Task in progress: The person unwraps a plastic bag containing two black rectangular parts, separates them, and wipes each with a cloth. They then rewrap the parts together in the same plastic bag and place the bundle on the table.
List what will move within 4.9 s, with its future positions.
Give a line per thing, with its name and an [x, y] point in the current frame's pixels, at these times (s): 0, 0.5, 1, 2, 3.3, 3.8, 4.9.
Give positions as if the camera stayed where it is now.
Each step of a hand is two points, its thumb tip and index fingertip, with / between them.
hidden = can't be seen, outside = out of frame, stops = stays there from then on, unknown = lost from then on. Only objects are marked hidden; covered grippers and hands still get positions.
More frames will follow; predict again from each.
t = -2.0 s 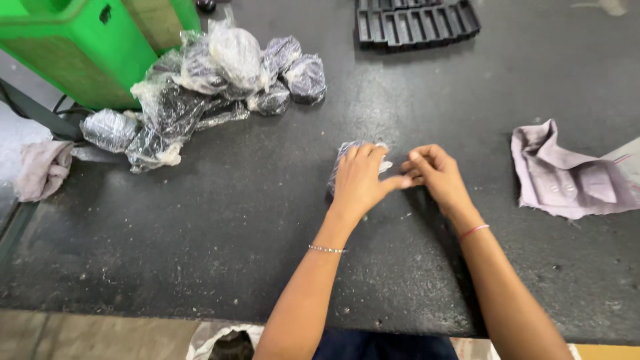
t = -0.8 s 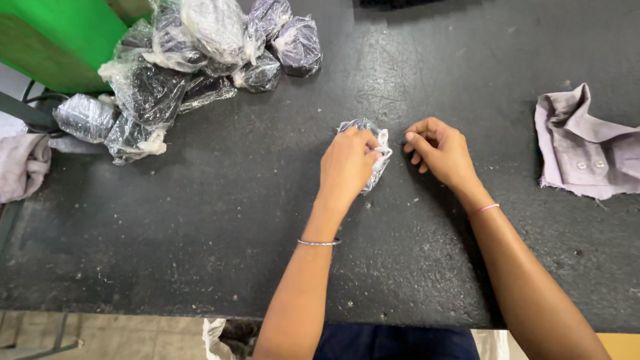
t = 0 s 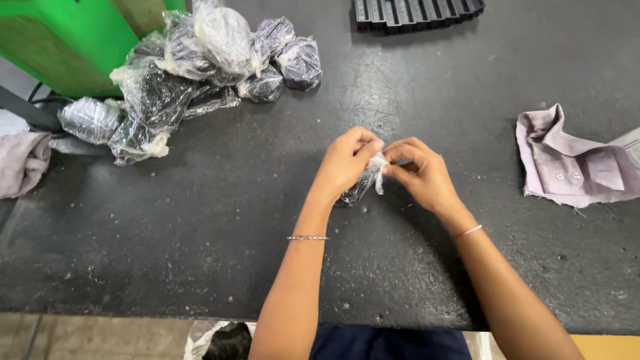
clear plastic bag: [365, 178] [379, 168] [386, 166] [384, 160] [388, 151] [388, 146] [358, 140]
left hand: [380, 144]/[377, 145] [393, 168]/[383, 157] [401, 159]/[392, 152] [369, 135]/[372, 130] [371, 150]/[382, 141] [374, 142]/[384, 121] [330, 137]/[342, 108]
right hand: [387, 168]/[388, 159] [407, 153]/[407, 147] [413, 152]/[410, 146] [409, 158]/[414, 151] [413, 166]/[406, 135] [408, 152]/[417, 134] [393, 199]/[389, 197]

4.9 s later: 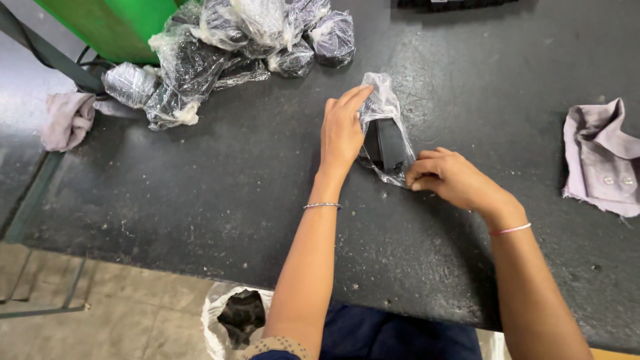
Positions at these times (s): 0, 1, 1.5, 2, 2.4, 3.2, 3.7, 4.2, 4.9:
clear plastic bag: [383, 122] [392, 146] [390, 149] [395, 153] [391, 155] [381, 155] [378, 153] [398, 153] [401, 163]
black rectangular plastic part: [374, 143] hidden hidden hidden hidden [387, 172] [387, 177] [393, 182] [400, 199]
black rectangular plastic part: [393, 145] [413, 155] [409, 166] [410, 159] [409, 163] [404, 167] [412, 176] [422, 188] [427, 201]
left hand: [354, 117]/[369, 87] [381, 115]/[372, 118] [390, 124]/[379, 119] [392, 123]/[382, 124] [402, 149]/[380, 126] [371, 119]/[367, 119] [373, 123]/[377, 118] [395, 132]/[399, 129] [423, 172]/[421, 142]
right hand: [413, 186]/[409, 183] [390, 160]/[408, 134] [393, 165]/[406, 140] [393, 164]/[408, 137] [392, 165]/[407, 139] [387, 164]/[405, 140] [406, 146]/[419, 127] [431, 134]/[427, 144] [428, 143]/[430, 146]

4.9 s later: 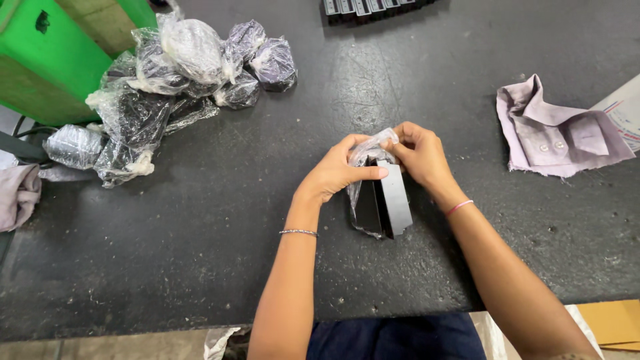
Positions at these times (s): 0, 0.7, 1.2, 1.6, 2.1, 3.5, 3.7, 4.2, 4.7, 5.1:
clear plastic bag: [364, 168] [348, 164] [353, 159] [345, 165] [357, 181] [565, 341] hidden hidden hidden hidden
black rectangular plastic part: [370, 202] [365, 181] [371, 178] [397, 151] [390, 148] stops
black rectangular plastic part: [395, 198] [385, 173] [391, 175] [416, 158] [416, 160] [416, 160] [416, 160] [416, 160] [416, 160] [412, 138]
left hand: [384, 173]/[377, 145] [340, 134]/[351, 131] [346, 135]/[357, 132] [309, 123]/[317, 117] [343, 131]/[337, 126] [312, 123]/[317, 119] [314, 125]/[317, 118] [317, 125]/[318, 118] [341, 128]/[342, 123] [365, 137]/[364, 130]
right hand: [384, 144]/[387, 146] [368, 162]/[377, 140] [360, 172]/[371, 141] [393, 136]/[399, 124] [391, 131]/[408, 102] [559, 335]/[561, 342] [493, 358]/[495, 329] outside/[504, 343] [423, 198]/[435, 152] [414, 152]/[423, 120]

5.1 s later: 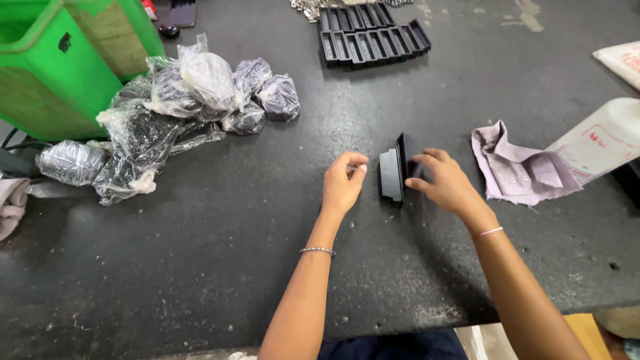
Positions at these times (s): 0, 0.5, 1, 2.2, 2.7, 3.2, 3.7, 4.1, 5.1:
black rectangular plastic part: [390, 175] [390, 175] [359, 178] [351, 159] [350, 157] [347, 162] [350, 158] [348, 161] [326, 156]
black rectangular plastic part: [407, 168] [410, 150] [412, 160] [388, 167] [389, 170] [387, 169] [400, 162] [398, 158] [379, 155]
left hand: [364, 166]/[363, 160] [361, 168]/[361, 160] [353, 164]/[334, 153] [346, 163]/[346, 149] [346, 163]/[339, 147] [345, 166]/[337, 148] [344, 162]/[344, 149] [342, 164]/[336, 150] [356, 155]/[353, 149]
right hand: [408, 180]/[415, 153] [387, 177]/[391, 166] [428, 149]/[424, 144] [384, 179]/[398, 158] [397, 166]/[399, 159] [389, 171]/[401, 157] [400, 171]/[412, 155] [406, 161]/[404, 154] [393, 165]/[384, 151]

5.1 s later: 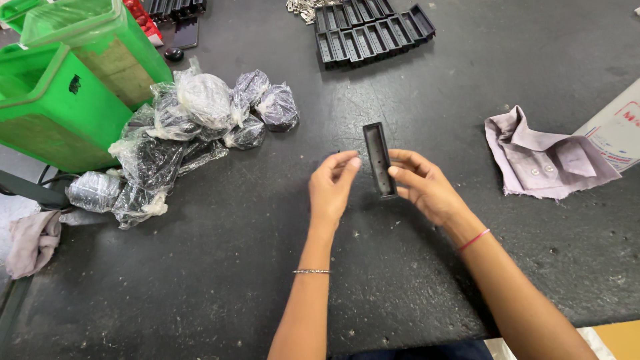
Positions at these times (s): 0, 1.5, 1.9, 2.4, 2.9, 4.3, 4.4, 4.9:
black rectangular plastic part: [379, 160] [371, 165] [373, 166] [371, 167] [372, 170] [359, 176] [359, 178] [370, 174]
left hand: [356, 162]/[353, 155] [364, 177]/[360, 158] [367, 177]/[361, 158] [363, 177]/[359, 159] [363, 173]/[359, 162] [334, 159]/[371, 161] [337, 161]/[371, 165] [349, 160]/[376, 163]
right hand: [395, 169]/[386, 154] [385, 184]/[377, 162] [385, 184]/[377, 161] [382, 187]/[378, 160] [385, 181]/[378, 163] [379, 186]/[376, 175] [402, 166]/[402, 158] [503, 144]/[533, 138]

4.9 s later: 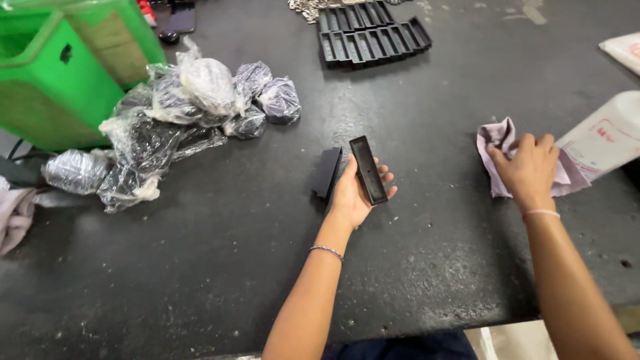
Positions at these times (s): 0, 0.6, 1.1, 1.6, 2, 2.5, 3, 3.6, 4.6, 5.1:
lilac cloth: [520, 162] [540, 154] [546, 209] [549, 217] outside outside outside outside [528, 114] [414, 165]
white plastic bottle: [603, 135] [603, 135] [603, 135] [603, 135] [603, 135] [624, 136] [631, 135] outside [618, 121] [618, 121]
left hand: [349, 156]/[375, 161] [342, 158]/[369, 162] [340, 156]/[367, 163] [338, 156]/[366, 163] [339, 157]/[366, 164] [340, 157]/[368, 163] [340, 156]/[367, 163] [340, 156]/[367, 163] [349, 152]/[372, 167] [342, 156]/[357, 157]
right hand: [489, 152]/[515, 149] [563, 140]/[550, 143] [581, 197]/[567, 191] [576, 201]/[560, 201] outside outside [637, 98]/outside outside [558, 103]/[547, 103] [429, 154]/[416, 150]

